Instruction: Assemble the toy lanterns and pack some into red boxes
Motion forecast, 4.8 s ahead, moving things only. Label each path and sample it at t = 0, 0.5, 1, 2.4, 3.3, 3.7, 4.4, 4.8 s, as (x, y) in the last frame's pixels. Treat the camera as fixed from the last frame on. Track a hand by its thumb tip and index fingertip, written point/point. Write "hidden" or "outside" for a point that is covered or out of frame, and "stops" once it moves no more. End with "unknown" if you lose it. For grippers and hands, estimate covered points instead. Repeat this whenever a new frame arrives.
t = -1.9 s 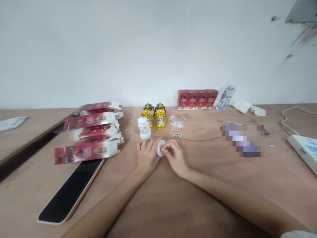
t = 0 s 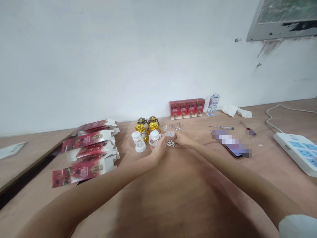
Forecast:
white toy lantern: (155, 138) (147, 140) stops
red lantern box: (174, 110) (174, 110) (174, 110) (193, 127) (162, 163) (162, 163) (151, 154) (146, 152)
black toy lantern: hidden hidden hidden hidden hidden hidden (181, 137) (197, 149)
left hand: (168, 149)/(171, 144) (167, 156)/(173, 151) (145, 150)/(128, 144) (182, 151)/(184, 144) (149, 162)/(149, 158) (149, 164)/(147, 159) (137, 156)/(140, 155) (131, 158)/(137, 156)
right hand: (176, 141)/(174, 141) (170, 133)/(166, 131) (175, 112)/(173, 101) (204, 131)/(206, 131) (183, 157)/(177, 157) (176, 158)/(175, 155) (197, 126)/(199, 133) (197, 136)/(201, 139)

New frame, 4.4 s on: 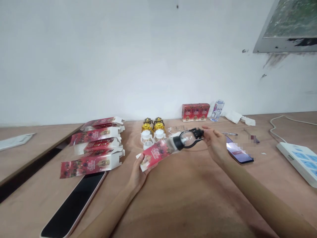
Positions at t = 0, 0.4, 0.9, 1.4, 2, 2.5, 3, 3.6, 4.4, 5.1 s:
red lantern box: (158, 153) (152, 151) (140, 140) (148, 115) (146, 131) (165, 145) (166, 156) (155, 135) (97, 146) (90, 149)
black toy lantern: (188, 138) (203, 151) (199, 154) (199, 154) (199, 154) (199, 154) (199, 154) (199, 154) (200, 152) (168, 165)
left hand: (145, 153)/(147, 153) (138, 156)/(144, 154) (147, 152)/(125, 126) (164, 130)/(162, 115) (167, 140)/(169, 121) (162, 169)/(158, 137) (162, 169)/(160, 141) (156, 136)/(155, 131) (91, 142)/(96, 131) (175, 167)/(172, 156)
right hand: (205, 129)/(206, 135) (204, 139)/(207, 142) (205, 131)/(205, 123) (160, 134)/(173, 125) (169, 134)/(165, 126) (181, 142)/(170, 142) (181, 126)/(179, 134) (174, 131)/(175, 133) (198, 152)/(194, 146) (182, 161)/(181, 157)

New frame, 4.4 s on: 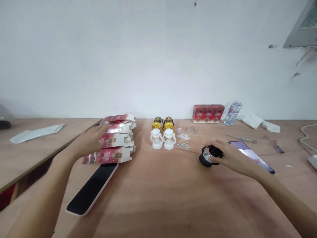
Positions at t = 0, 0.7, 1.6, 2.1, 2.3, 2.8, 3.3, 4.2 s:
red lantern box: (111, 139) (105, 141) stops
black toy lantern: (210, 155) (176, 165) (187, 178) (188, 174) (185, 167) (186, 165) (184, 162) (175, 156)
left hand: (107, 135)/(112, 126) (183, 167)/(180, 156) (189, 185)/(193, 187) (187, 178)/(191, 179) (183, 174)/(184, 169) (180, 172)/(183, 167) (178, 169)/(185, 164) (179, 162)/(172, 148)
right hand: (208, 154)/(204, 148) (190, 162)/(189, 158) (193, 158)/(189, 161) (201, 150)/(203, 161) (198, 148)/(196, 151) (193, 155)/(195, 157) (197, 153)/(197, 158) (193, 129)/(193, 129)

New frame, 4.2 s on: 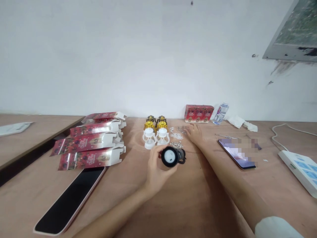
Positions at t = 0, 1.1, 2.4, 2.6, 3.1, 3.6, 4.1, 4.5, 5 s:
black toy lantern: (172, 157) (169, 163) (164, 155) (166, 157) stops
left hand: (175, 162)/(168, 148) (173, 165)/(173, 156) (162, 162)/(163, 151) (163, 162)/(164, 152) stops
right hand: (186, 129)/(186, 128) (176, 165)/(176, 167) (183, 132)/(180, 130) (186, 141)/(187, 137) (169, 148)/(171, 142) (179, 144)/(179, 146) (179, 149)/(181, 142) (191, 142)/(189, 139) (188, 133)/(186, 135)

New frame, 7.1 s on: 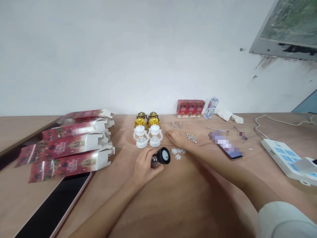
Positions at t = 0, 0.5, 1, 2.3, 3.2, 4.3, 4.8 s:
pile of button batteries: (191, 138) hidden hidden (195, 136) (194, 140) (197, 144) (197, 144)
pile of wire handles: (176, 125) (176, 126) hidden (186, 132) stops
right hand: (167, 136)/(165, 138) (167, 123)/(169, 121) (178, 132)/(176, 128) (189, 137)/(191, 136) (189, 140)/(189, 140) (174, 145)/(172, 138) (170, 156)/(168, 155)

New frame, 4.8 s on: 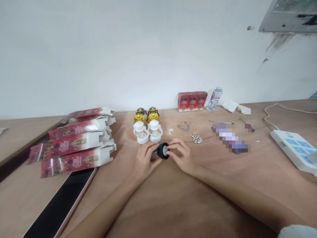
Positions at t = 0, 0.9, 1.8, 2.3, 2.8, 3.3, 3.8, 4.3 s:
right hand: (169, 151)/(167, 150) (171, 150)/(171, 154) (170, 153)/(165, 154) (169, 155)/(165, 156) (168, 155)/(167, 157) (169, 153)/(168, 156) (169, 154)/(166, 155) (170, 153)/(169, 155)

